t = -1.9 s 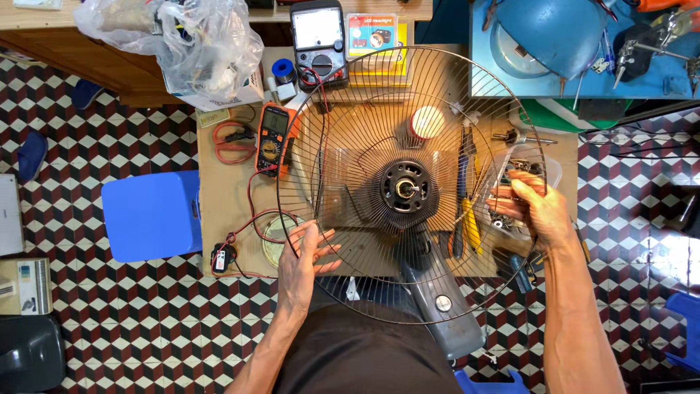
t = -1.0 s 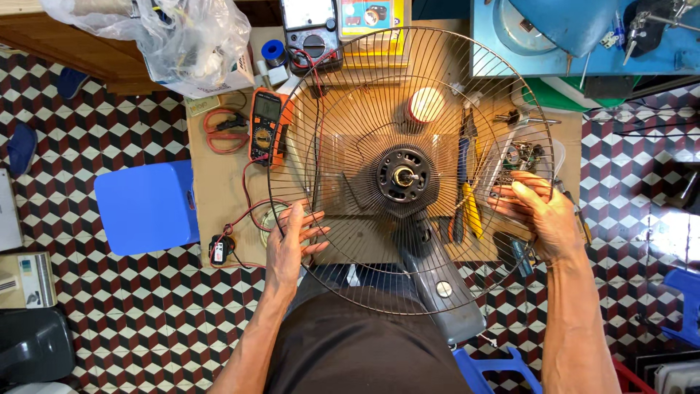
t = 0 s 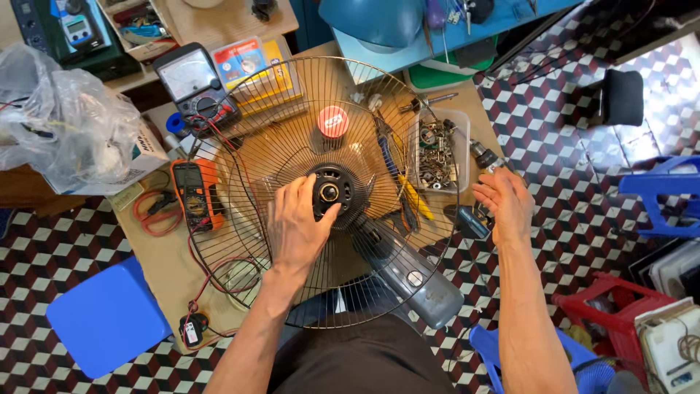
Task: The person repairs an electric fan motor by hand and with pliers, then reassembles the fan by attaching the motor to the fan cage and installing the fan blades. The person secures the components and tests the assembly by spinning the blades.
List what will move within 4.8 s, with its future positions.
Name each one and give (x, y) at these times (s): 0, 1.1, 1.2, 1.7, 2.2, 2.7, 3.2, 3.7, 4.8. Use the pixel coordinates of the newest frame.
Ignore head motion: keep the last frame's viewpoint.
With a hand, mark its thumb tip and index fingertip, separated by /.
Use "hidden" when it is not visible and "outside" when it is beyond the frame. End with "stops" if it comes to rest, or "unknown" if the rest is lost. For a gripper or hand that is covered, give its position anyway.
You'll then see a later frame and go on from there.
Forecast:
round wire rear fan guard: (326, 190) (585, 280) (585, 280) (585, 280) (585, 280) (585, 280) (585, 280) (585, 280) (340, 157)
black plastic ring nut: hidden hidden hidden hidden hidden hidden outside outside (326, 166)
left hand: (336, 207)/(312, 175) outside outside outside outside outside/(666, 392) outside outside (331, 195)/(285, 145)
right hand: (504, 172)/(497, 170) outside outside outside outside outside outside outside (324, 180)/(320, 142)

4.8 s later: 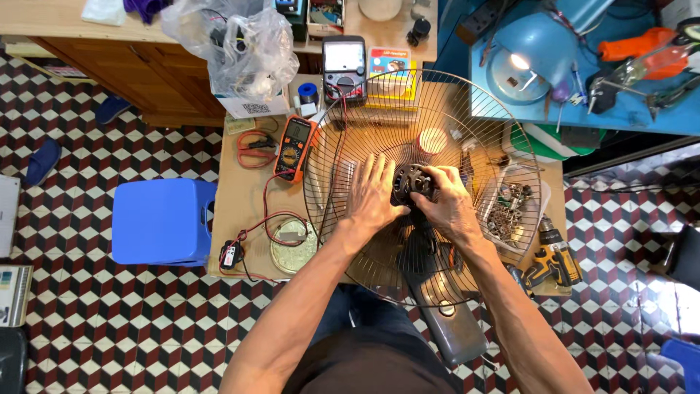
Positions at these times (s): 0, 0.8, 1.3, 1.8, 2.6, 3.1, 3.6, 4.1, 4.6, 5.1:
left hand: (406, 212)/(390, 157) (409, 209)/(392, 154) (414, 210)/(390, 154) (412, 211)/(390, 154) (412, 209)/(393, 153) (407, 197)/(410, 167) (387, 170)/(393, 129) (320, 187)/(319, 175) (319, 184)/(319, 170) (323, 174)/(317, 163)
right hand: (414, 196)/(425, 166) (405, 197)/(432, 173) (408, 197)/(421, 171) (411, 201)/(419, 164) (401, 194)/(432, 186) (423, 196)/(429, 180) (416, 201)/(428, 166) (406, 193)/(421, 167) (398, 190)/(430, 180) (405, 192)/(425, 175)

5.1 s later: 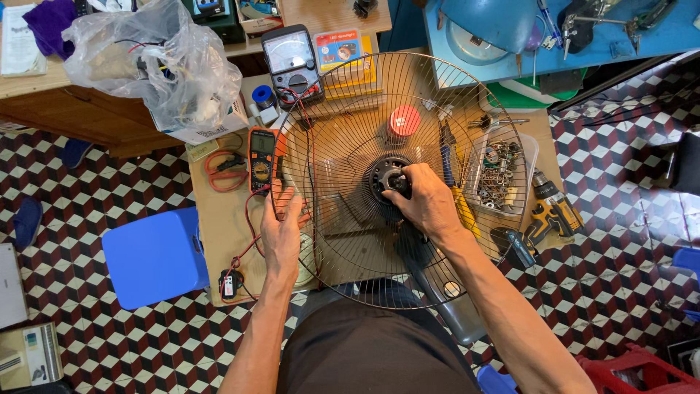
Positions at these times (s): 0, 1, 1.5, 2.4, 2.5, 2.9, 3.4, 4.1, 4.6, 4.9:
round wire rear fan guard: (399, 181) (397, 186) (398, 186) (408, 194) (401, 185) (401, 182) (400, 180) (402, 183) (397, 179) (403, 179)
left hand: (295, 198)/(287, 183) (289, 192)/(273, 176) (378, 200)/(370, 179) (371, 196)/(369, 174) (375, 190)/(372, 165) (384, 172)/(394, 141) (374, 188)/(373, 168) (350, 167)/(350, 132) (301, 205)/(287, 191) (300, 200)/(285, 194)
right hand: (386, 195)/(403, 173) (382, 200)/(414, 181) (384, 195)/(415, 192) (401, 208)/(411, 183) (399, 207)/(409, 186) (415, 190)/(410, 159) (417, 192)/(417, 164) (399, 198)/(392, 166) (384, 190)/(416, 182) (383, 193)/(408, 173)

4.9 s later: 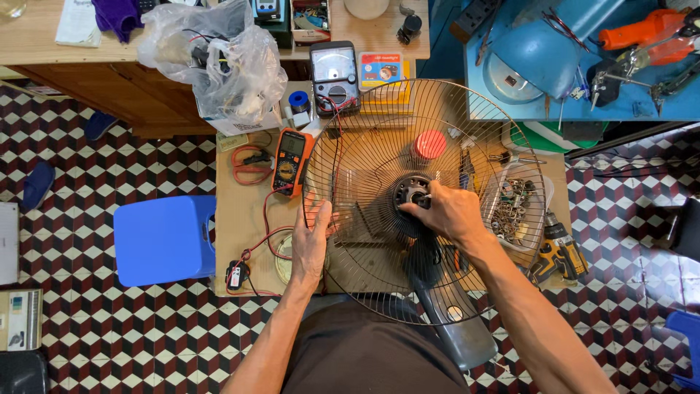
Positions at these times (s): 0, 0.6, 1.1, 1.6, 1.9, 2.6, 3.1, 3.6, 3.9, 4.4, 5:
right hand: (404, 210)/(430, 195) (404, 209)/(433, 201) (419, 215)/(431, 203) (409, 227)/(412, 197) (403, 223)/(410, 197) (406, 229)/(420, 207) (429, 209)/(438, 202) (421, 223)/(413, 180) (415, 217)/(411, 191) (413, 224)/(414, 184) (400, 206)/(423, 194)

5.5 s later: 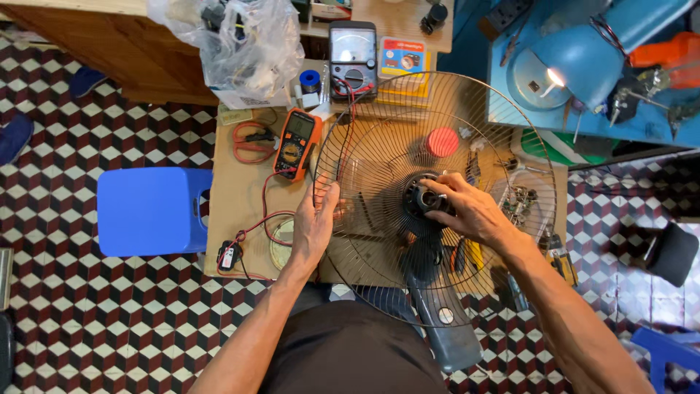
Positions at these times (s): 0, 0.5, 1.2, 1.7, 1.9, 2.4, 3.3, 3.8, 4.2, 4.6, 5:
round wire rear fan guard: (433, 197) (435, 195) (434, 196) (434, 200) (433, 200) (437, 202) (423, 208) stops
left hand: (333, 187)/(332, 177) (321, 188)/(327, 180) (435, 230)/(403, 167) (434, 232)/(403, 168) (428, 229)/(405, 168) (432, 236)/(413, 165) (416, 225)/(436, 169) (416, 221)/(436, 172) (420, 240)/(430, 158) (437, 233)/(431, 153) (439, 228)/(429, 154)
right hand: (430, 218)/(424, 182) (416, 206)/(428, 182) (444, 211)/(419, 188) (428, 212)/(426, 184) (419, 205)/(439, 186) (441, 221)/(437, 185) (421, 204)/(444, 198) (423, 199)/(446, 207) (434, 226)/(430, 191) (426, 218)/(431, 196) (421, 213)/(431, 195)

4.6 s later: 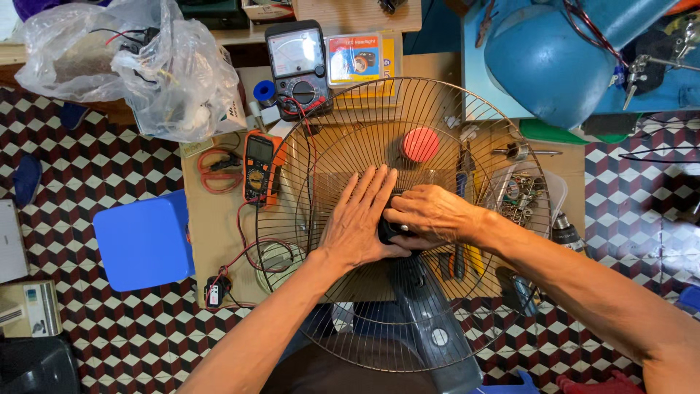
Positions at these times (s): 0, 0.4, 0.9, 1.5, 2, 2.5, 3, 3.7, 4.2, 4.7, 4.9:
round wire rear fan guard: (401, 222) (399, 224) (400, 220) (403, 214) (404, 214) (406, 217) (401, 214) (397, 191) stops
black plastic ring nut: (398, 224) (397, 224) (398, 226) (400, 224) (395, 227) (396, 224) (394, 219) (396, 210) stops
left hand: (407, 258)/(390, 171) (410, 251)/(389, 172) (392, 235)/(389, 176) (387, 231)/(391, 181) (275, 208)/(230, 170) (268, 199)/(290, 193) (266, 193)/(289, 188) (336, 223)/(325, 186) (413, 383)/(418, 348) (429, 387)/(441, 382) outside
right hand: (396, 240)/(397, 217) (388, 237)/(397, 216) (382, 231)/(400, 214) (382, 222)/(406, 217) (376, 230)/(406, 224) (375, 225)/(401, 223) (376, 214)/(403, 219) (485, 326)/(483, 320) outside/(420, 392) outside outside

